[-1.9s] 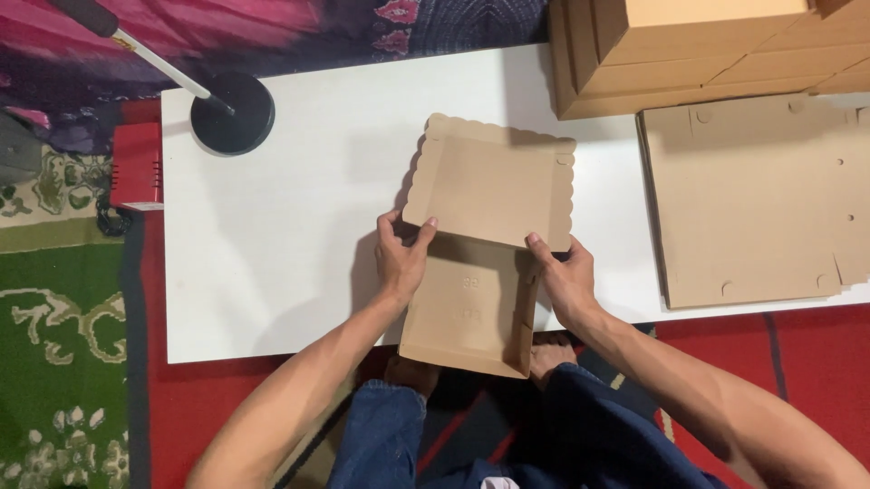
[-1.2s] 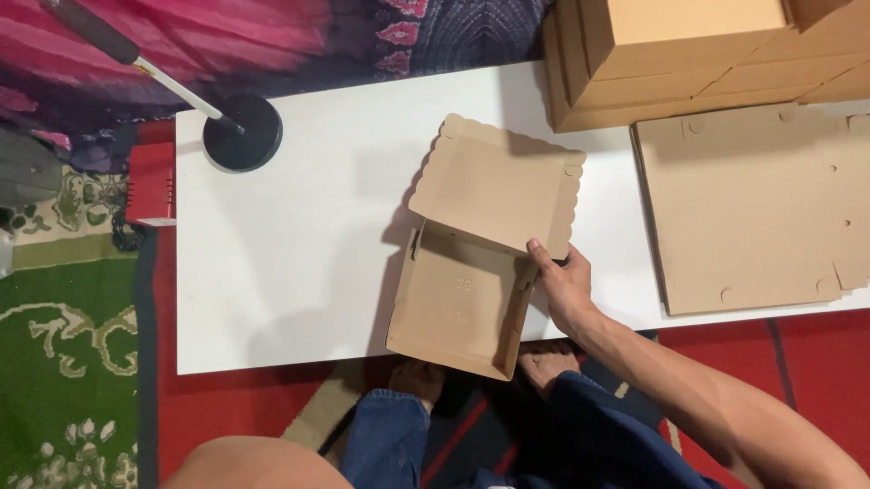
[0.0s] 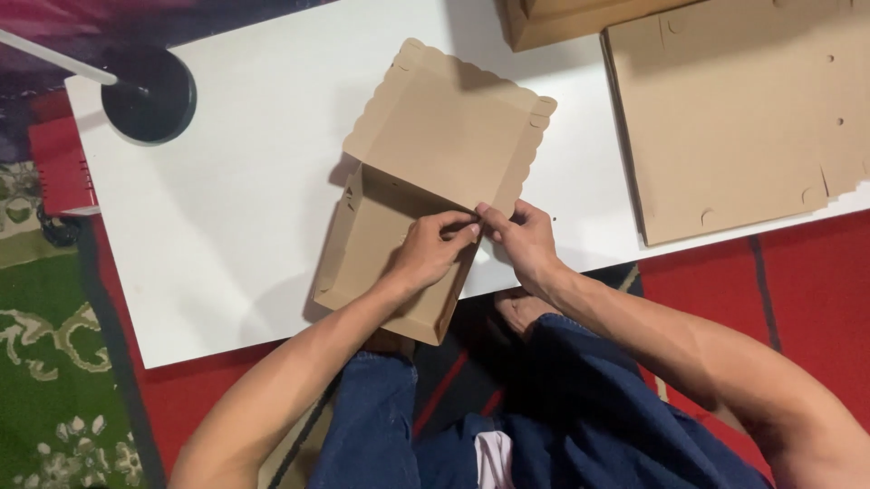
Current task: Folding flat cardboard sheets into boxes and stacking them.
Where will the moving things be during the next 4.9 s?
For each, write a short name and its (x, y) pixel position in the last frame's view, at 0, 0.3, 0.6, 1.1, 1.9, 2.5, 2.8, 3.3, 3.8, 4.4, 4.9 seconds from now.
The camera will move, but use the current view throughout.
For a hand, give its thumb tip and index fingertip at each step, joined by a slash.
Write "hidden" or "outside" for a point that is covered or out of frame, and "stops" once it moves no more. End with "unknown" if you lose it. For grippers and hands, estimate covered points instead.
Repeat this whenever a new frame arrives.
brown cardboard box with scalloped lid: (426, 192) (429, 190) (432, 189) (429, 191) (432, 198) (430, 197) (431, 197) (430, 201) (434, 204) stops
left hand: (476, 233)/(470, 223) (469, 231)/(474, 228) (470, 237)/(474, 231) (468, 244)/(468, 238) (466, 253)/(468, 242) (462, 250)/(465, 241) (464, 254)/(466, 246) (466, 261)/(465, 252) (467, 252)/(466, 250) (471, 260)/(474, 257) (471, 263)/(474, 259)
right hand: (476, 210)/(484, 218) (469, 226)/(475, 231) (478, 241)/(483, 236) (482, 248)/(489, 239) (474, 253)/(489, 241) (472, 249)/(491, 238) (467, 248)/(486, 238) (469, 253)/(488, 246) (476, 261)/(489, 254) (478, 272)/(488, 261) (479, 274)/(489, 263)

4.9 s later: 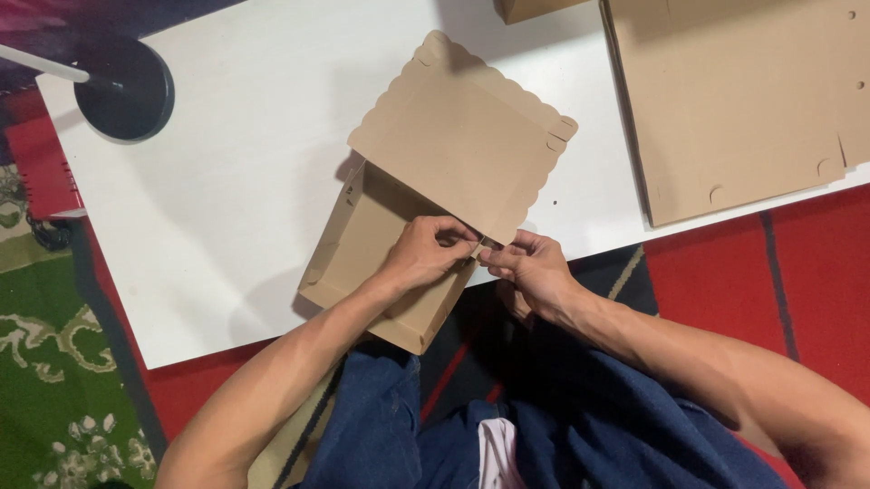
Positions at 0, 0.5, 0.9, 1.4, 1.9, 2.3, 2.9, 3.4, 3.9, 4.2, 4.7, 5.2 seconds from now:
brown cardboard box with scalloped lid: (430, 193) (432, 194) (432, 193) (432, 194) (432, 193) (432, 195) (429, 194) (428, 196) (427, 195) (434, 206) (443, 191) (457, 186)
left hand: (469, 250)/(473, 244) (473, 249)/(474, 244) (473, 247)/(473, 242) (473, 247)/(473, 242) (472, 248)/(472, 241) (469, 247)/(471, 243) (478, 249)/(473, 239) (477, 246)/(474, 238) (476, 247)/(474, 235) (471, 251)/(488, 238) (386, 233)/(362, 227) (417, 256)/(398, 212)
right hand: (479, 259)/(489, 245) (479, 259)/(489, 246) (481, 262)/(490, 245) (480, 260)/(490, 244) (478, 261)/(488, 245) (478, 260)/(489, 246) (478, 259)/(489, 245) (482, 255)/(491, 238) (482, 251)/(490, 236) (477, 251)/(496, 234) (511, 198)/(520, 182) (461, 217)/(479, 205)

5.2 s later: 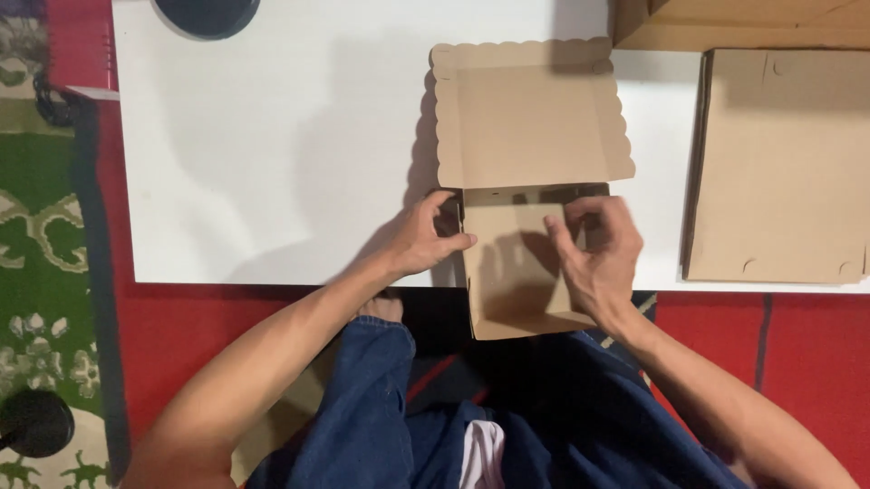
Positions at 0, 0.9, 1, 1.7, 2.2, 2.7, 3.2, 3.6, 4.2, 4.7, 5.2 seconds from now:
brown cardboard box with scalloped lid: (531, 189) (501, 182) (503, 183) (504, 180) (504, 181) (512, 177) (515, 173) (518, 174) (528, 175) (517, 176) (531, 173)
left hand: (475, 242)/(455, 196) (460, 233)/(454, 207) (456, 233)/(454, 217) (452, 226)/(447, 206) (454, 224)/(448, 207) (462, 219)/(455, 205) (469, 218)/(460, 205) (470, 219)/(461, 204) (476, 220)/(468, 208) (455, 217)/(464, 209) (477, 220)/(478, 213)
right hand: (549, 216)/(570, 210) (442, 218)/(442, 209) (450, 219)/(450, 210) (464, 216)/(458, 215) (465, 220)/(460, 218) (472, 220)/(468, 216) (468, 223)/(463, 217) (476, 225)/(464, 217) (485, 225)/(481, 216) (494, 216)/(492, 212) (501, 219)/(493, 207)

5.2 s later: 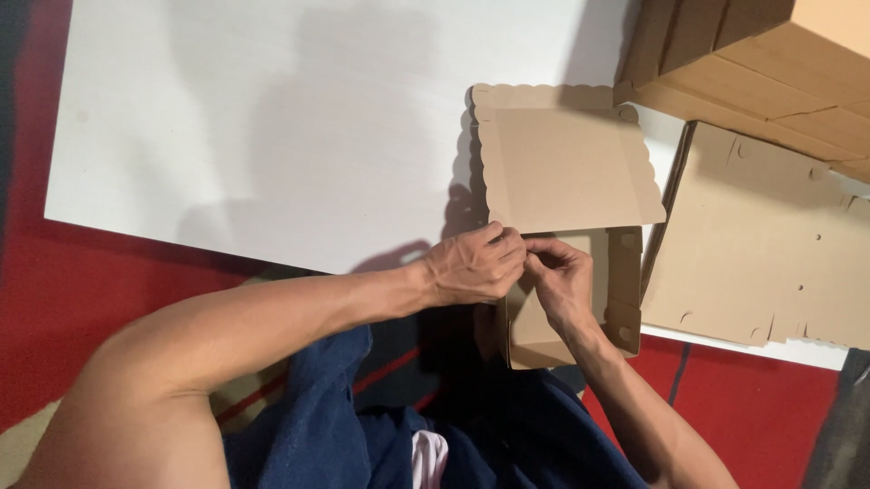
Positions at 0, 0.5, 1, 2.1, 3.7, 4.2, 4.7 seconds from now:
brown cardboard box with scalloped lid: (570, 224) (564, 223) (563, 222) (556, 225) (523, 212) (516, 206) (498, 207)
left hand: (514, 258)/(510, 251) (514, 254)/(510, 249) (517, 256)/(506, 250) (516, 254)/(505, 255) (507, 274)/(500, 276) (502, 275)/(492, 275) (510, 284)/(501, 274)

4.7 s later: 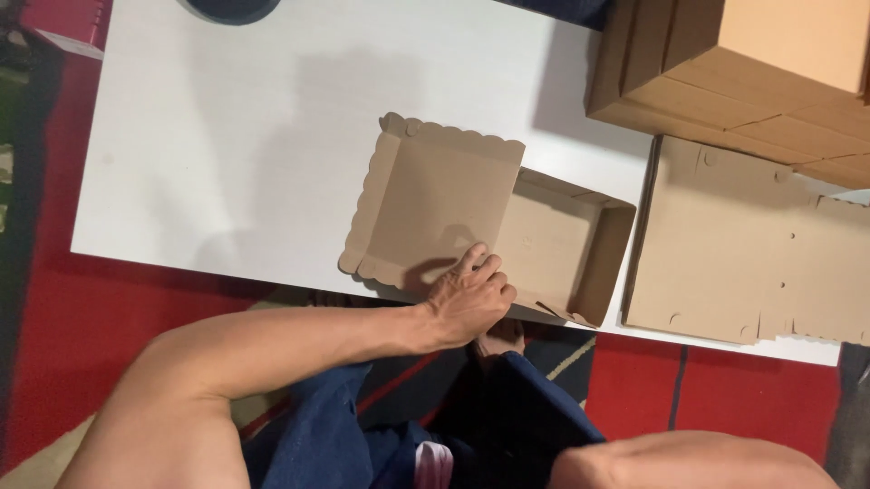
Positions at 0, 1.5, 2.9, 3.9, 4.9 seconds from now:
brown cardboard box with scalloped lid: (489, 224) (497, 236) (528, 177) (539, 176) (547, 157)
left hand: (506, 297)/(497, 288) (405, 162)/(404, 127) (429, 276)/(425, 269) (457, 291)/(451, 287) (465, 275)/(458, 270)

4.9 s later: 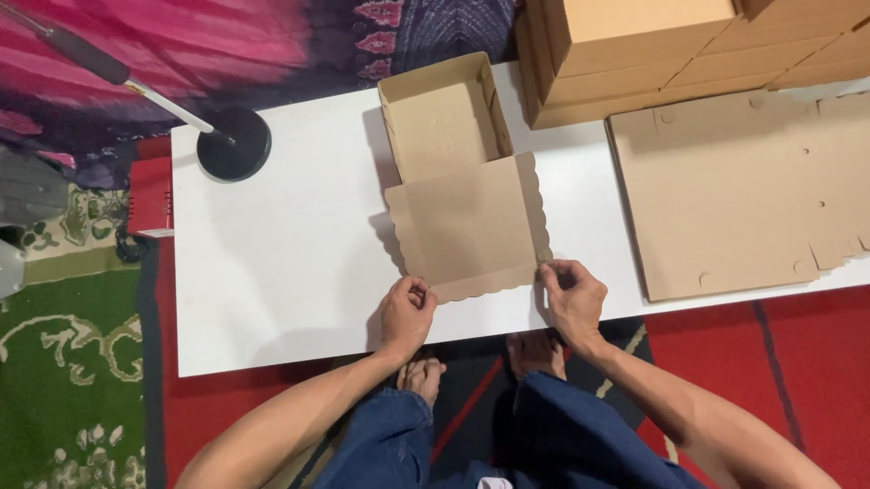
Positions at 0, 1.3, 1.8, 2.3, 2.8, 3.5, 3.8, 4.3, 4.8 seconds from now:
left hand: (431, 297)/(426, 295) (444, 301)/(433, 287) (438, 284)/(427, 286) (431, 280)/(422, 287) (427, 279)/(420, 292) (425, 277)/(419, 291) (424, 277)/(419, 290) (427, 275)/(415, 287) (429, 292)/(417, 297)
right hand: (545, 267)/(547, 267) (541, 272)/(542, 263) (536, 266)/(541, 265) stops

